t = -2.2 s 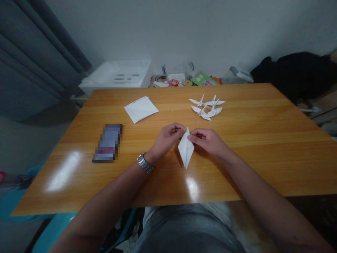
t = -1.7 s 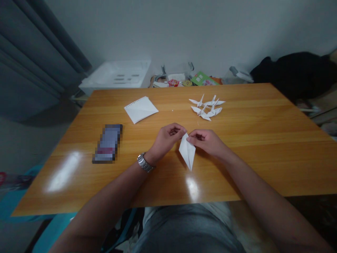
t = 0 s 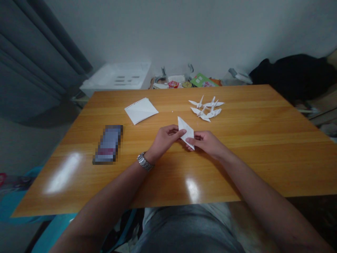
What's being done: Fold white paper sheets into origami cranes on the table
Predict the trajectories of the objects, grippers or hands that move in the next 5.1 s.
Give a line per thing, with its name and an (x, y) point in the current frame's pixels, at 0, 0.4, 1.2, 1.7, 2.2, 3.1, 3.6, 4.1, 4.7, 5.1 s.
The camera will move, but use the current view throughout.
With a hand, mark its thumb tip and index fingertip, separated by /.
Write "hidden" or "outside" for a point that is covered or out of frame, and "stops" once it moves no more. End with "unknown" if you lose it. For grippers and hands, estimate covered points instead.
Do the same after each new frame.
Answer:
partly folded white origami paper: (186, 133) (183, 131) (187, 140) (191, 142) (187, 137) (184, 137) stops
left hand: (186, 131)/(185, 133) (184, 129)/(178, 135) (188, 138)/(184, 142) (188, 140)/(188, 137) (184, 136)/(186, 132) (182, 152)/(184, 139) (183, 153)/(184, 138) (182, 156)/(182, 139) (170, 159)/(175, 144) (179, 154)/(183, 140)
right hand: (186, 140)/(185, 141) (183, 145)/(184, 150) (189, 135)/(188, 135) (192, 132)/(195, 134) (192, 132)/(195, 133) (187, 148)/(185, 132) (184, 149)/(182, 133) (182, 150)/(181, 132) (182, 146)/(181, 131) (182, 146)/(181, 132)

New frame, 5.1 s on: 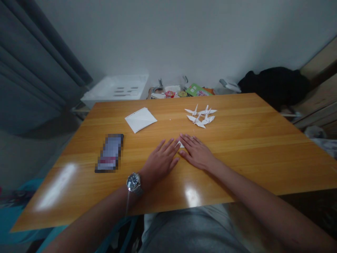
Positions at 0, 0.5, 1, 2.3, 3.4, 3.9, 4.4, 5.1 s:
left hand: (178, 160)/(181, 147) (179, 159)/(180, 147) (179, 156)/(179, 146) (180, 145)/(180, 143) (179, 144)/(179, 144) (179, 142)/(179, 143) (179, 142)/(180, 142) (178, 141)/(180, 137)
right hand: (181, 152)/(179, 139) (184, 149)/(182, 137) (189, 145)/(188, 133) (184, 146)/(181, 145) (184, 143)/(185, 145) (184, 142)/(184, 143) (184, 142)/(183, 143) (186, 148)/(181, 144)

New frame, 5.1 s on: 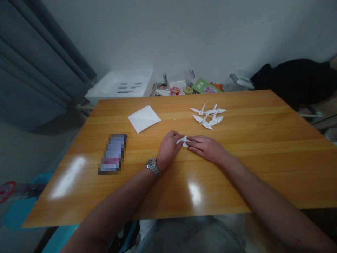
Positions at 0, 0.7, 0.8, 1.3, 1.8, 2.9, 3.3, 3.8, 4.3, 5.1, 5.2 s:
left hand: (182, 141)/(185, 137) (183, 140)/(185, 137) (183, 140)/(185, 137) (180, 140)/(184, 136) (180, 150)/(185, 144) (186, 150)/(186, 142) (184, 149)/(186, 141) (185, 151)/(186, 141) (185, 153)/(184, 144) stops
right hand: (190, 148)/(186, 145) (191, 149)/(186, 145) (191, 148)/(186, 145) (193, 148)/(185, 144) (193, 148)/(186, 144) (194, 161)/(186, 152) (195, 148)/(187, 141) (191, 145)/(184, 139) (190, 146)/(184, 139) stops

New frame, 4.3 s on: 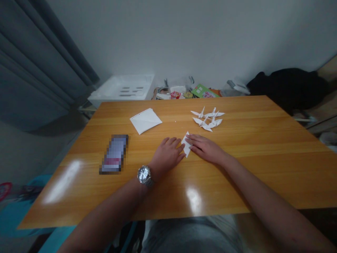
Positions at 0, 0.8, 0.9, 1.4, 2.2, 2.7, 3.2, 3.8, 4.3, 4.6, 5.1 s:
left hand: (185, 154)/(185, 146) (185, 153)/(184, 145) (185, 153)/(184, 145) (184, 151)/(184, 146) (185, 149)/(185, 148) (184, 146)/(184, 146) (185, 146)/(185, 145) (185, 153)/(186, 147) stops
right hand: (191, 148)/(185, 141) (191, 149)/(186, 142) (191, 150)/(185, 143) (190, 149)/(187, 148) (189, 148)/(188, 149) (189, 146)/(188, 147) (189, 147)/(188, 148) (191, 150)/(187, 148) (195, 155)/(187, 146) stops

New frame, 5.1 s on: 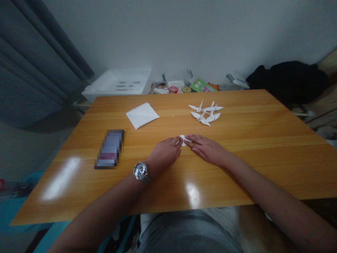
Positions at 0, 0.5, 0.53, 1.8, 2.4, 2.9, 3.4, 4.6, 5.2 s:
right hand: (193, 149)/(183, 141) (194, 148)/(185, 142) (194, 148)/(185, 142) (192, 149)/(187, 143) (189, 144)/(188, 146) (189, 145)/(187, 144) (189, 146)/(188, 146) (189, 142)/(188, 143) (188, 139)/(188, 140)

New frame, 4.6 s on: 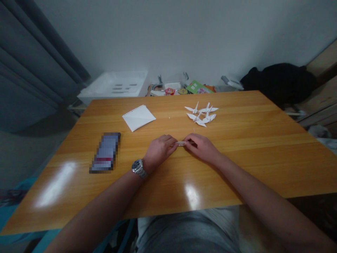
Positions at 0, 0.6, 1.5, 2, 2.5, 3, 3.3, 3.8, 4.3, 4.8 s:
left hand: (178, 145)/(175, 146) (178, 151)/(179, 146) (180, 149)/(179, 149) (180, 147)/(179, 148) (178, 145)/(179, 145) (180, 147)/(181, 145) (179, 148)/(182, 141) (179, 149)/(182, 142) (178, 150)/(181, 141) (174, 151)/(179, 143)

